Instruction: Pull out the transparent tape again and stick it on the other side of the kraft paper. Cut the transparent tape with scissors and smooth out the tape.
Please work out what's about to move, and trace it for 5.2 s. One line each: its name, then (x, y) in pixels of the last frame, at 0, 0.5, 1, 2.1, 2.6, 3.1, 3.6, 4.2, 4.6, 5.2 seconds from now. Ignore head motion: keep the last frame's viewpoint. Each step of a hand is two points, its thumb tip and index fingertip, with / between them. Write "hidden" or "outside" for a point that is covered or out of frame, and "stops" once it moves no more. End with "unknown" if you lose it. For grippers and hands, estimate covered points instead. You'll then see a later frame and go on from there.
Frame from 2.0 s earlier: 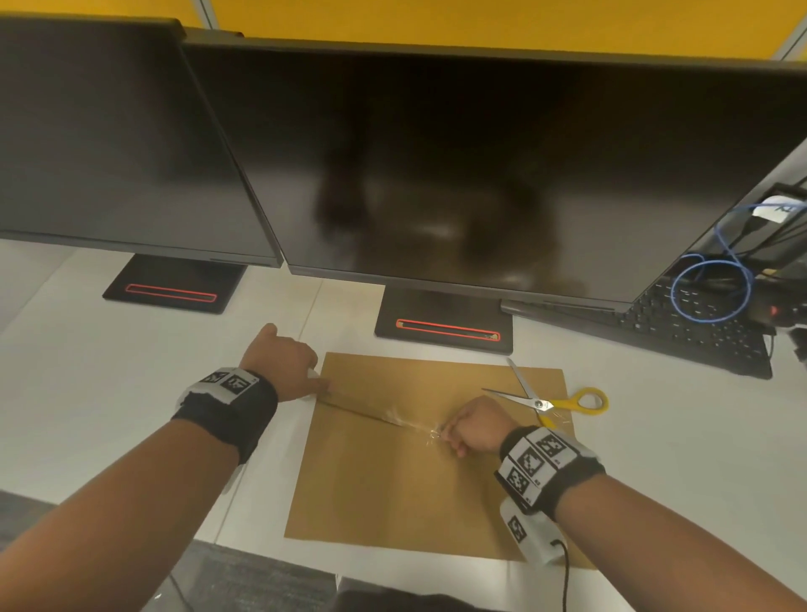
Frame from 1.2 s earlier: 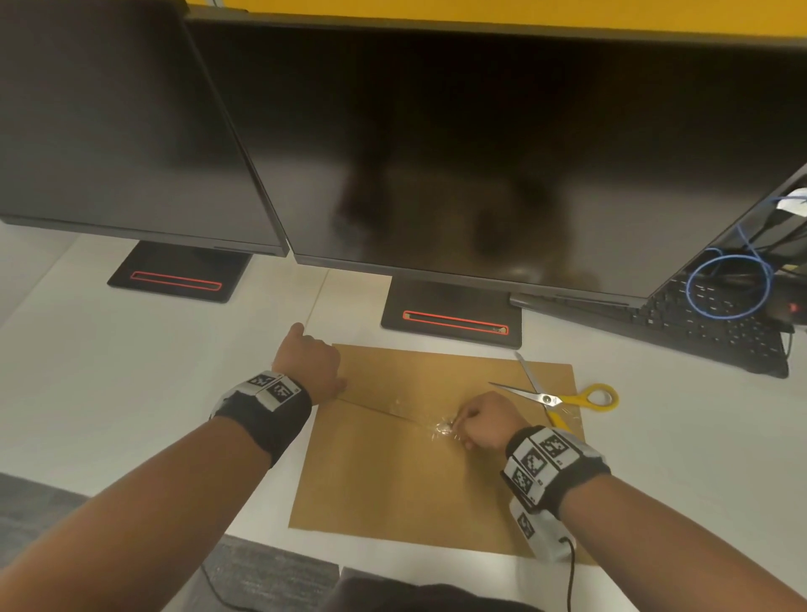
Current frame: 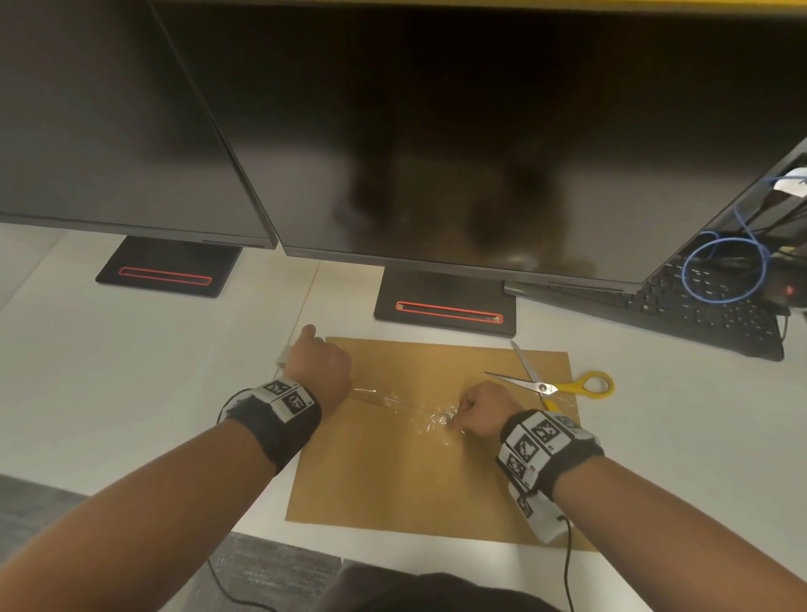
roll of transparent tape: (285, 356) (291, 358) (294, 359) hidden (256, 352) (261, 353) (260, 351) (275, 363) stops
left hand: (346, 367)/(327, 379) (346, 374)/(335, 389) (336, 380)/(331, 393) (321, 372)/(286, 374) (319, 370)/(299, 370) (311, 365)/(305, 373) (310, 363)/(305, 374) (364, 404)/(383, 372) stops
right hand: (448, 423)/(463, 424) (459, 423)/(475, 418) (393, 428)/(368, 400) (385, 416)/(351, 390) (370, 428)/(329, 384) (369, 427)/(325, 382) (371, 420)/(330, 382) (416, 425)/(378, 402) (462, 434)/(418, 413) (565, 417)/(556, 375)

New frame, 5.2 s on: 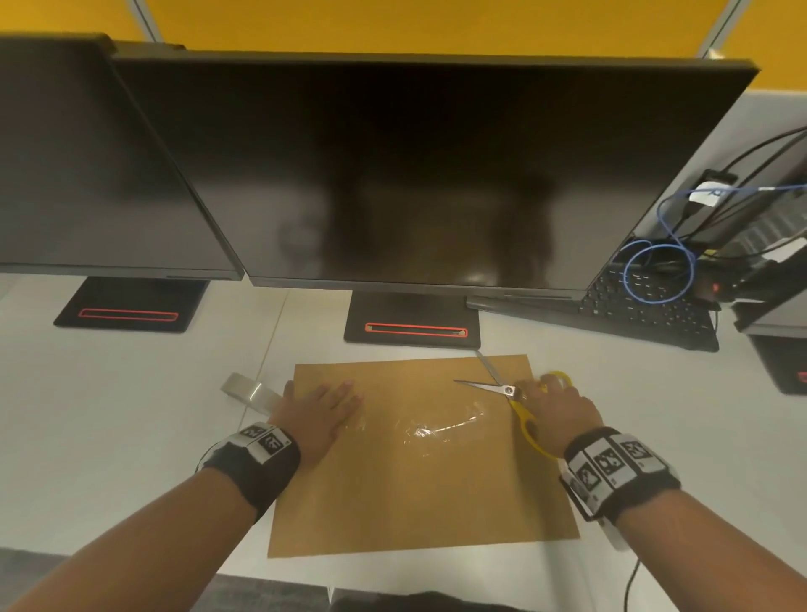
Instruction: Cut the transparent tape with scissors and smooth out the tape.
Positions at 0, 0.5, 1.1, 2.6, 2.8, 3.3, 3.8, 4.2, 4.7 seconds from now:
roll of transparent tape: (248, 391) (238, 383) hidden (266, 401) (263, 398) (234, 348) (291, 354) (350, 364) (473, 362)
yellow-handled scissors: (516, 394) (508, 393) (377, 403) (335, 425) (336, 425) (334, 421) (380, 389) (421, 384) (532, 395)
left hand: (342, 423)/(361, 391) (304, 420)/(304, 387) (284, 410)/(282, 385) (277, 398)/(272, 391) (272, 395)/(265, 391) (248, 347)/(237, 344) (285, 353)/(283, 357) (371, 358)/(341, 364) (471, 369)/(469, 358)
right hand: (532, 421)/(521, 382) (529, 399)/(520, 380) (399, 419)/(373, 390) (366, 428)/(334, 412) (366, 427)/(335, 411) (361, 424)/(335, 408) (397, 409)/(381, 378) (435, 404)/(424, 369) (541, 419)/(539, 400)

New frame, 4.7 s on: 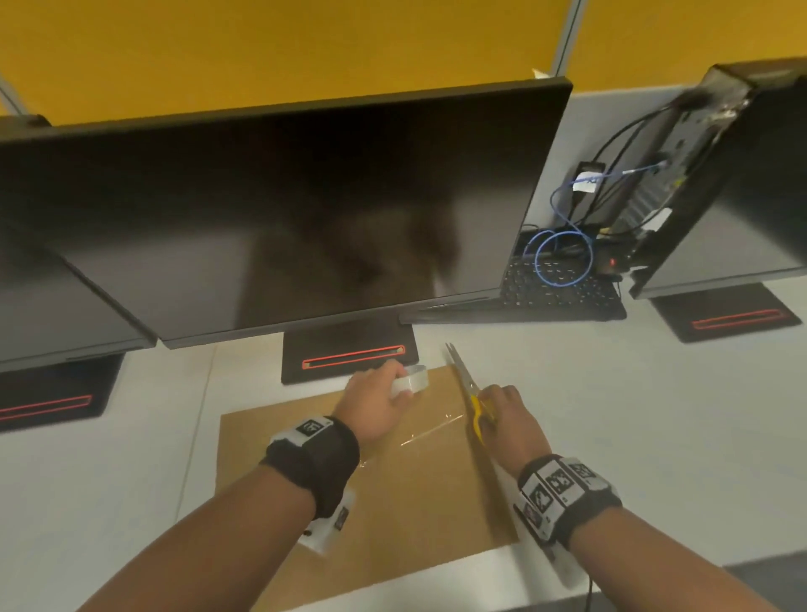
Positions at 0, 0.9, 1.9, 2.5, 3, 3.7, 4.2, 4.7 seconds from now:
roll of transparent tape: (410, 379) (494, 370) stops
yellow-handled scissors: (474, 396) (535, 395) stops
left hand: (409, 386)/(406, 376) (501, 393)/(497, 390) (417, 471)/(418, 426) (410, 488)/(412, 437) (367, 504)/(373, 456) (306, 528)/(314, 465) (286, 533)/(267, 457) (284, 535)/(271, 460)
right hand: (485, 418)/(481, 400) (547, 409)/(538, 400) (436, 455)/(414, 424) (427, 465)/(444, 409) (408, 473)/(366, 431) (380, 489)/(344, 456) (379, 504)/(344, 458) (383, 499)/(344, 459)

